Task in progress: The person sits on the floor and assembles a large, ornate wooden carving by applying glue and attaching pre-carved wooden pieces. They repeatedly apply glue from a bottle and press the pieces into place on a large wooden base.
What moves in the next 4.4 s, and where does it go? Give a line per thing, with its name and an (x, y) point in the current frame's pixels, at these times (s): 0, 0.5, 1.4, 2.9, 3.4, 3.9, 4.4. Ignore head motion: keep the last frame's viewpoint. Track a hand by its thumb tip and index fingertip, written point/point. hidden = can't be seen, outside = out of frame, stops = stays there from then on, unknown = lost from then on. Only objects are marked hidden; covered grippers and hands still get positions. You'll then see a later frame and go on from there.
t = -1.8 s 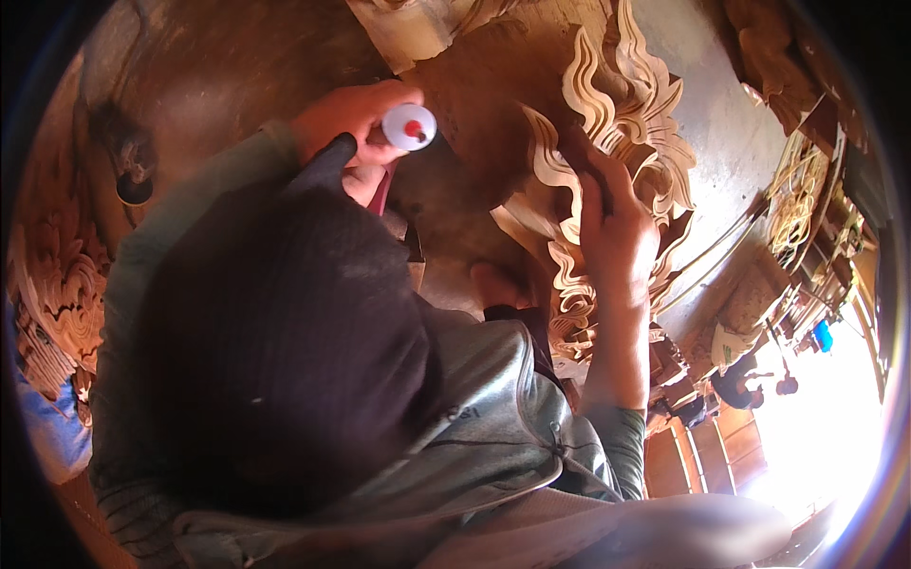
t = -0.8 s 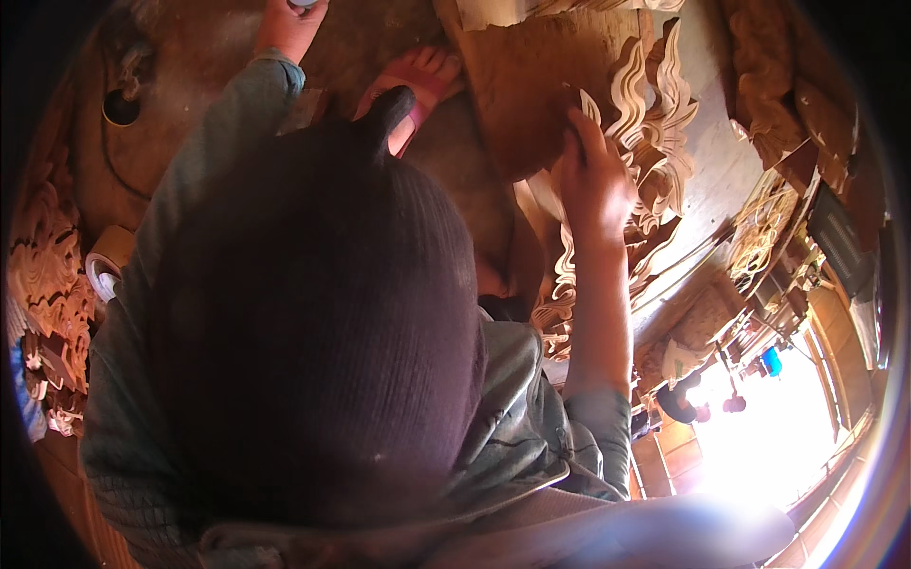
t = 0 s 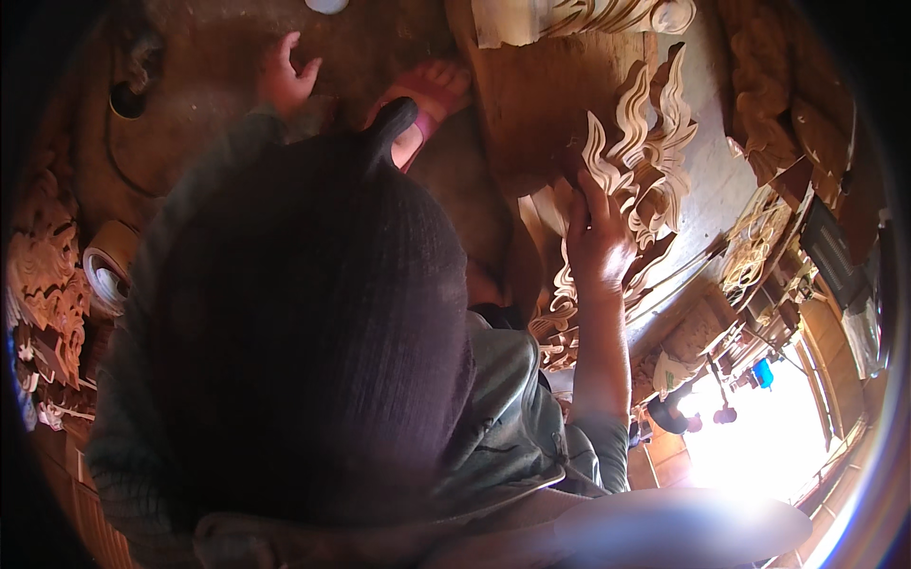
folded dark brown sandpaper: (569, 164) (566, 170) (569, 173) (572, 218) (608, 281) (625, 314) (618, 309)
left hand: (318, 57)/(297, 30) (339, 54)/(324, 31) (363, 40)/(351, 19) (375, 32)/(366, 7) (655, 203)/(655, 178) (485, 499)/(497, 487) (498, 480)/(505, 475)
right hand: (579, 185)/(583, 163) (578, 183)/(581, 162) (581, 192)/(585, 172) (560, 245)/(571, 228) (599, 300)/(613, 291) (625, 324)/(620, 321) (619, 319)/(614, 316)

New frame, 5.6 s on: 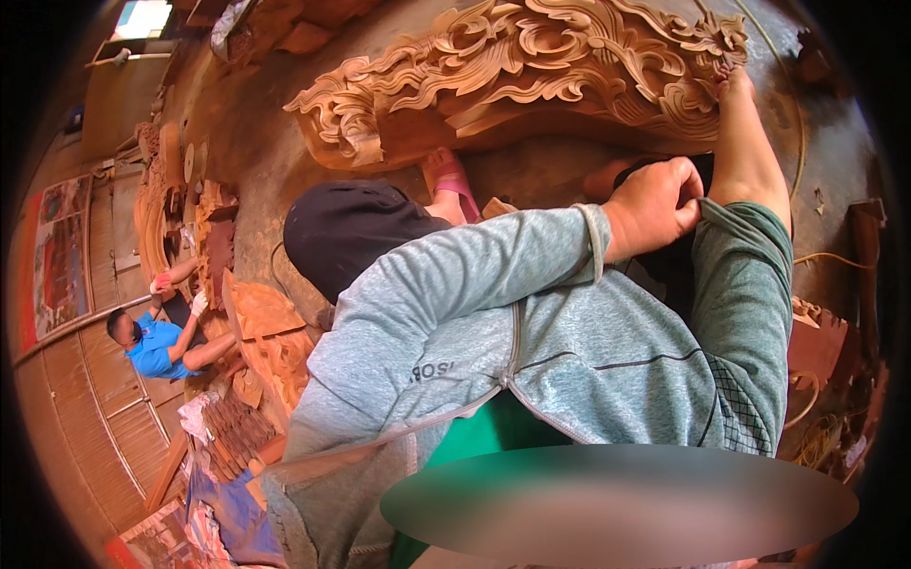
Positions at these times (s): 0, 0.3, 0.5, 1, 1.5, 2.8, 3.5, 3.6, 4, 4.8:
folded dark brown sandpaper: (723, 71) (682, 25) (576, 15) (569, 95) (547, 66) (562, 61) (591, 50) (593, 44) (534, 63) (474, 63)
left hand: (697, 214)/(693, 200) (677, 211)/(676, 200) (592, 129)/(591, 136) (556, 98)/(578, 114) (560, 74)/(547, 72) (565, 66)/(556, 67) (549, 78)/(549, 76) (552, 76)/(553, 74) (542, 60)/(554, 69) (474, 68)/(465, 59)
right hand: (732, 60)/(725, 59) (679, 22)/(675, 21) (571, 22)/(567, 9) (570, 105)/(572, 88) (556, 78)/(544, 64) (574, 72)/(572, 58) (584, 52)/(592, 50) (588, 48)/(595, 45) (550, 78)/(551, 64) (616, 53)/(619, 48)

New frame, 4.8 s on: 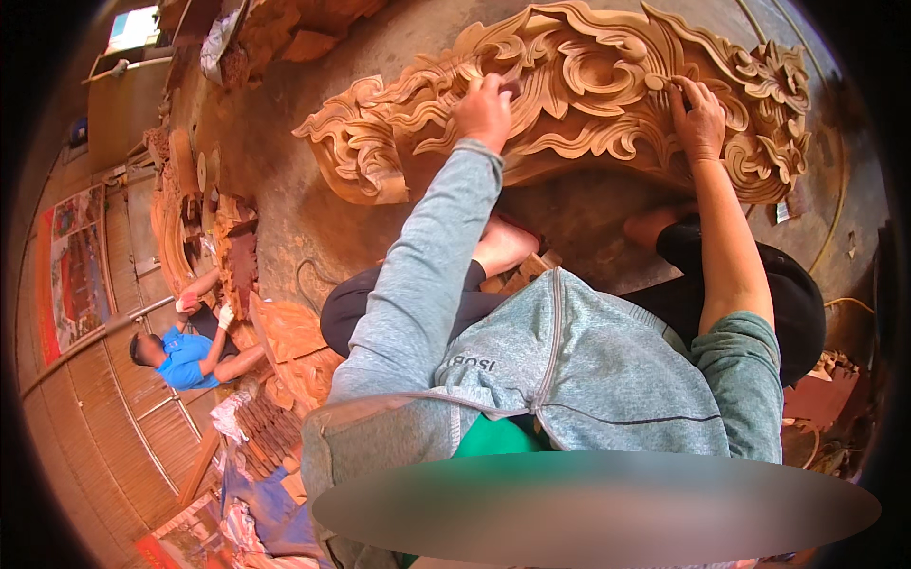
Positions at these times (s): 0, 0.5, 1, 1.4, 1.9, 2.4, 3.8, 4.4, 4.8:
folded dark brown sandpaper: (508, 90) (495, 95) (490, 102) (497, 94) (494, 96) (492, 103) (532, 59) (530, 66) (520, 57)
left hand: (509, 96)/(498, 85) (497, 101)/(484, 93) (489, 109)/(478, 103) (494, 102)/(482, 98) (490, 106)/(482, 102) (489, 113)/(481, 105) (536, 70)/(527, 64) (532, 76)/(522, 69) (520, 65)/(509, 62)

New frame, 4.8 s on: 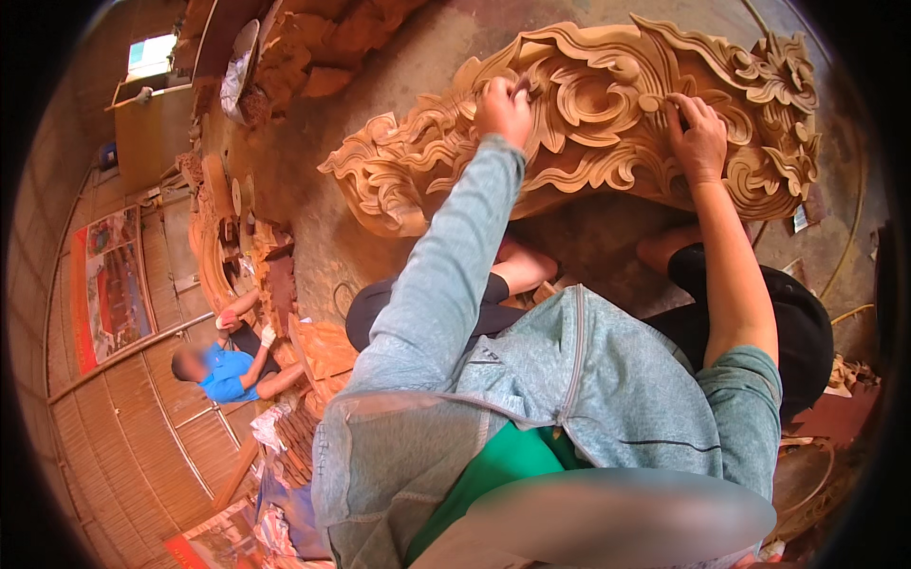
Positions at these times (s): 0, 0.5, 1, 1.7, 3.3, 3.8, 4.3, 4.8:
folded dark brown sandpaper: (521, 87) (514, 78) (515, 79) (511, 86) (478, 103) (455, 107) (458, 132) (456, 124)
left hand: (523, 95)/(511, 93) (514, 92)/(504, 89) (516, 91)/(505, 88) (516, 95)/(504, 91) (479, 112)/(470, 107) (454, 115)/(440, 114) (458, 134)/(446, 133) (461, 133)/(450, 133)

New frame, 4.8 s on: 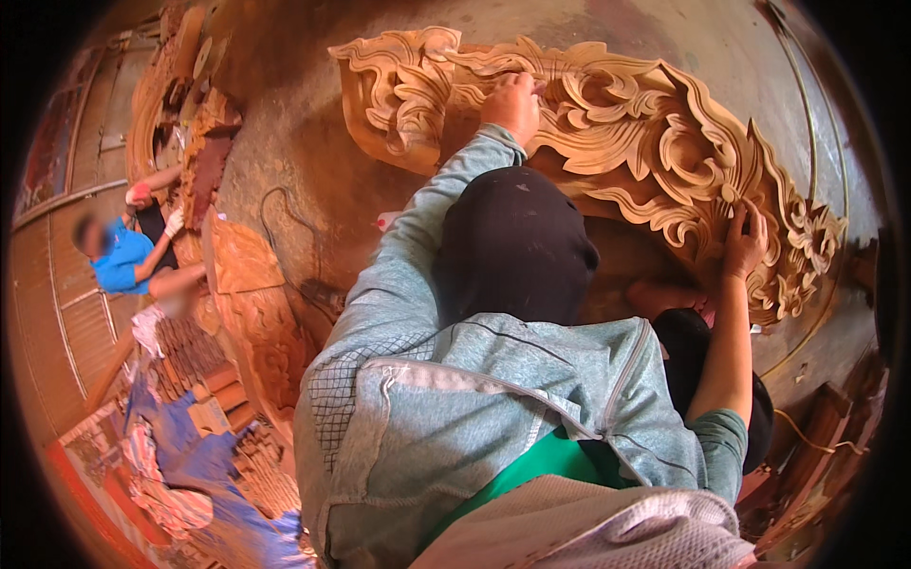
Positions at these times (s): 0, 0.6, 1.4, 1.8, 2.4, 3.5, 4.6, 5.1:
folded dark brown sandpaper: (535, 85) (503, 60) (486, 48) (460, 50) (503, 56) (456, 47) (681, 210) (667, 177)
left hand: (535, 96)/(523, 90) (512, 71)/(502, 66) (484, 52)/(477, 48) (464, 56)/(454, 55) (499, 60)/(488, 56) (459, 50)/(447, 41) (658, 158)/(643, 121) (667, 133)/(646, 94)
right hand: (743, 205)/(746, 199) (748, 208)/(751, 202) (747, 211)/(749, 205) (748, 213)/(750, 207) (747, 211)/(749, 204) (741, 199)/(745, 193) (675, 232)/(689, 210) (660, 196)/(671, 180)

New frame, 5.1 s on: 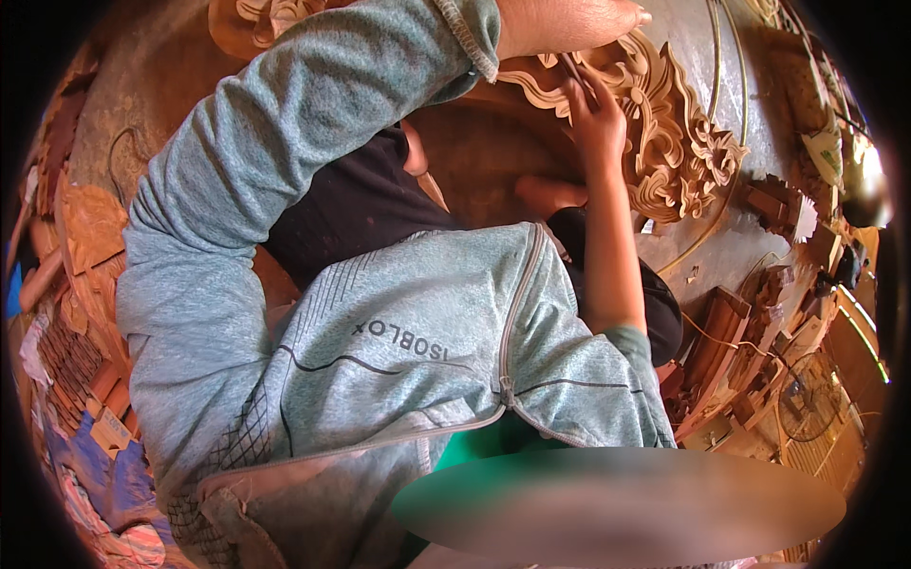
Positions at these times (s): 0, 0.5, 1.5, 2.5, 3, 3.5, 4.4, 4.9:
folded dark brown sandpaper: (575, 71) (613, 99) (623, 116) (682, 269) (649, 217) (629, 204) (571, 173) (560, 140)
left hand: (635, 6)/outside (644, 6)/outside (674, 64)/(666, 34) (699, 12)/outside (351, 35)/(369, 38) (335, 82)/(331, 76) (337, 115)/(333, 98) (341, 101)/(336, 84)
right hand: (567, 87)/(578, 75) (605, 106)/(617, 92) (633, 126)/(628, 113) (678, 259)/(673, 242) (652, 225)/(647, 206) (642, 198)/(636, 179) (584, 189)/(568, 162) (576, 155)/(554, 127)

